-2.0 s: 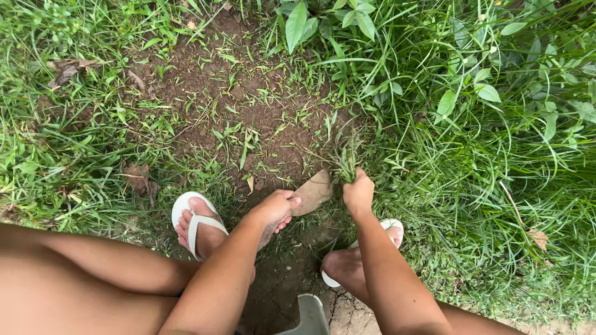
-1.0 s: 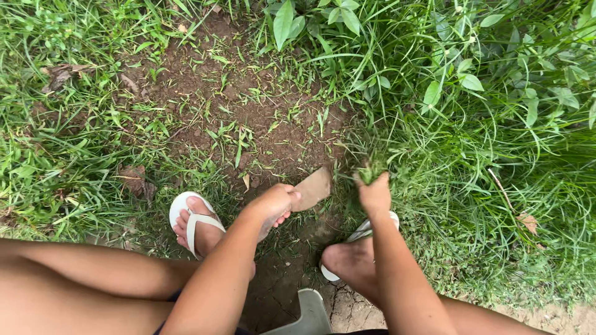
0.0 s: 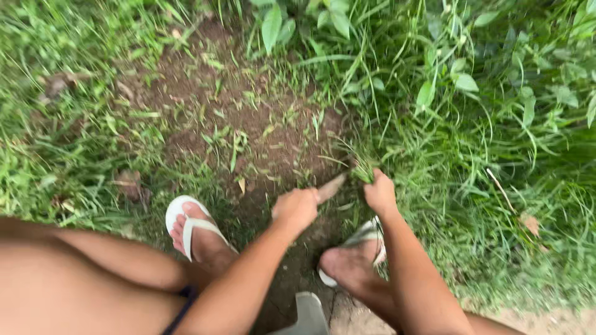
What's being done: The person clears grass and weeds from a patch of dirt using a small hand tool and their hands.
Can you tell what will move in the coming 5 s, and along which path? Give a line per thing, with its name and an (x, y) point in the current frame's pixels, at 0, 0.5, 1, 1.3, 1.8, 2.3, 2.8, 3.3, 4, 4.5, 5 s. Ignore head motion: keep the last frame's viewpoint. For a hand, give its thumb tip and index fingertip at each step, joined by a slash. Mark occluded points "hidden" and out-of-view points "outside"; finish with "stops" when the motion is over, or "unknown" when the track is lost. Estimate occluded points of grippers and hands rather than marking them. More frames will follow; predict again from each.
broad-bladed weeding knife: (322, 195) (314, 177) (313, 187) (321, 191) (320, 175) (215, 159) (268, 219) (323, 184) (331, 176) (342, 168) (350, 155)
thick bunch of grass: (362, 168) (379, 171) (387, 143) (372, 140) (375, 107) (171, 73) (130, 157) stops
small grass tuft with roots: hidden hidden hidden hidden hidden hidden hidden hidden hidden (378, 135) (429, 142)
left hand: (316, 196)/(314, 197) (309, 179)/(304, 181) (309, 189)/(309, 196) (317, 194)/(316, 197) (317, 177)/(314, 180) (214, 156)/(221, 160) (280, 172)/(282, 187) (317, 187)/(312, 179) (326, 177)/(326, 182) (341, 167)/(342, 171) (340, 169)/(335, 173)
right hand: (369, 183)/(370, 172) (373, 188)/(371, 177) (384, 170)/(392, 153) (371, 152)/(376, 149) (372, 132)/(376, 112) (146, 110)/(158, 79) (235, 134)/(243, 136) (348, 173)/(351, 150) (377, 144)/(378, 140) (360, 140)/(365, 146) (422, 152)/(419, 160)

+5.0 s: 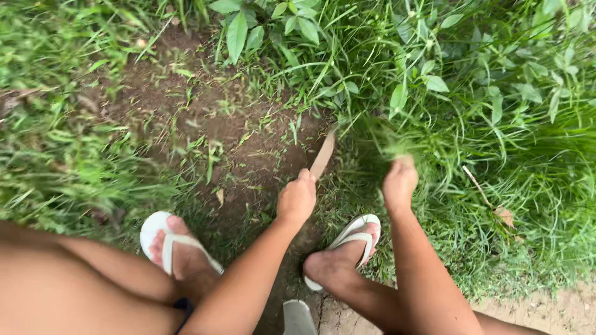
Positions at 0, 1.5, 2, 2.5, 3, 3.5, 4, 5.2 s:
broad-bladed weeding knife: (319, 165) (326, 199) (322, 179) (310, 200) (305, 220) (322, 212) (307, 219) (361, 193)
small grass tuft with roots: (396, 147) (348, 173) (399, 162) (358, 183) (343, 186) (342, 186) (347, 189) (470, 181)
left hand: (310, 180)/(306, 183) (318, 206)/(316, 207) (314, 191)/(309, 191) (305, 201)/(299, 202) (302, 221)/(303, 224) (313, 221)/(309, 220) (304, 219)/(305, 225) (347, 200)/(344, 200)
right hand: (390, 158)/(388, 165) (343, 180)/(347, 185) (405, 172)/(401, 181) (351, 194)/(356, 192) (333, 193)/(342, 199) (341, 196)/(341, 196) (342, 199)/(345, 203) (455, 186)/(453, 193)

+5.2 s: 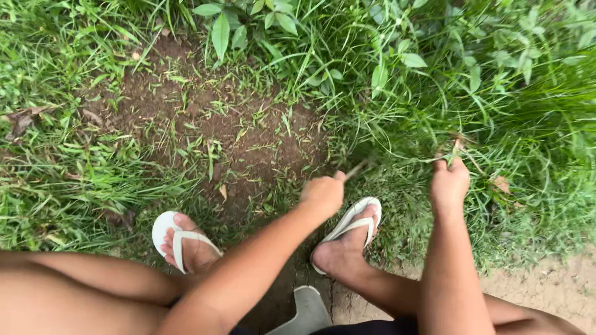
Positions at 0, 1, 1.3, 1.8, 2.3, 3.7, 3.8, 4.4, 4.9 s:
broad-bladed weeding knife: (348, 175) (308, 141) (268, 136) (293, 175) (312, 162) (305, 207) (307, 207) (300, 206) (295, 212)
small grass tuft with roots: (453, 152) (418, 158) (365, 158) (355, 157) (346, 155) (357, 177) (354, 178) (371, 176) (329, 188)
left hand: (335, 182)/(332, 184) (296, 150)/(294, 146) (264, 144)/(260, 148) (289, 178)/(288, 181) (307, 165)/(309, 168) (300, 209)/(301, 207) (303, 208)/(304, 212) (294, 211)/(297, 214) (289, 214)/(292, 216)
right hand: (439, 158)/(439, 166) (407, 165)/(405, 174) (363, 171)/(367, 168) (340, 152)/(338, 138) (352, 167)/(353, 163) (355, 190)/(354, 186) (354, 189)/(352, 187) (359, 187)/(359, 191) (325, 193)/(340, 191)

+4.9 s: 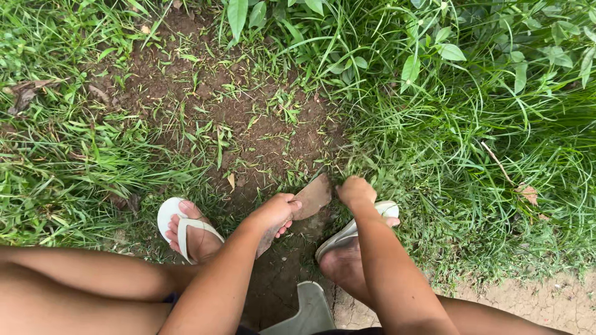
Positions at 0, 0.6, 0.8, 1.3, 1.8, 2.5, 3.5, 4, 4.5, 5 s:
broad-bladed weeding knife: (305, 203) (339, 198) (346, 195) (307, 133) (301, 122) (320, 127) (274, 110) (69, 102) outside outside
small grass tuft with roots: (342, 180) (361, 175) (384, 176) (337, 142) (329, 107) (345, 96) (393, 99) (207, 56) outside hidden
left hand: (300, 205)/(302, 206) (323, 208)/(324, 204) (329, 202)/(332, 198) (303, 145)/(296, 141) (297, 136)/(294, 138) (316, 127)/(318, 131) (265, 126)/(265, 122) (37, 131)/(43, 128) outside outside
right hand: (337, 185)/(353, 184) (357, 186)/(363, 190) (380, 186)/(384, 183) (355, 152)/(348, 137) (343, 106)/(338, 95) (339, 96)/(357, 103) (381, 114)/(381, 127) (215, 93)/(230, 72) outside (90, 161)/(88, 151)

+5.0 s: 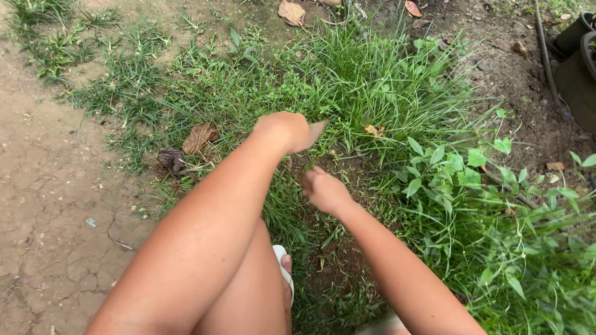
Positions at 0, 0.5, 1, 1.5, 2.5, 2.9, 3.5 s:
broad-bladed weeding knife: (312, 134) (320, 138) (326, 140) (307, 123) (338, 146) (344, 134) (338, 144)
long grass clump with soil: hidden hidden hidden (351, 106) (352, 117) (372, 101) (348, 118)
left hand: (326, 122)/(299, 133) (320, 146)/(321, 139) (322, 145)/(317, 146) (305, 129)/(300, 129) (335, 150)/(336, 155) (344, 142)/(342, 146) (336, 147)/(336, 153)
right hand: (306, 190)/(307, 185) (370, 167)/(371, 157) (352, 157)/(342, 149) (349, 132)/(335, 125) (354, 133)/(357, 135) (386, 109)/(390, 110) (363, 122)/(364, 122)

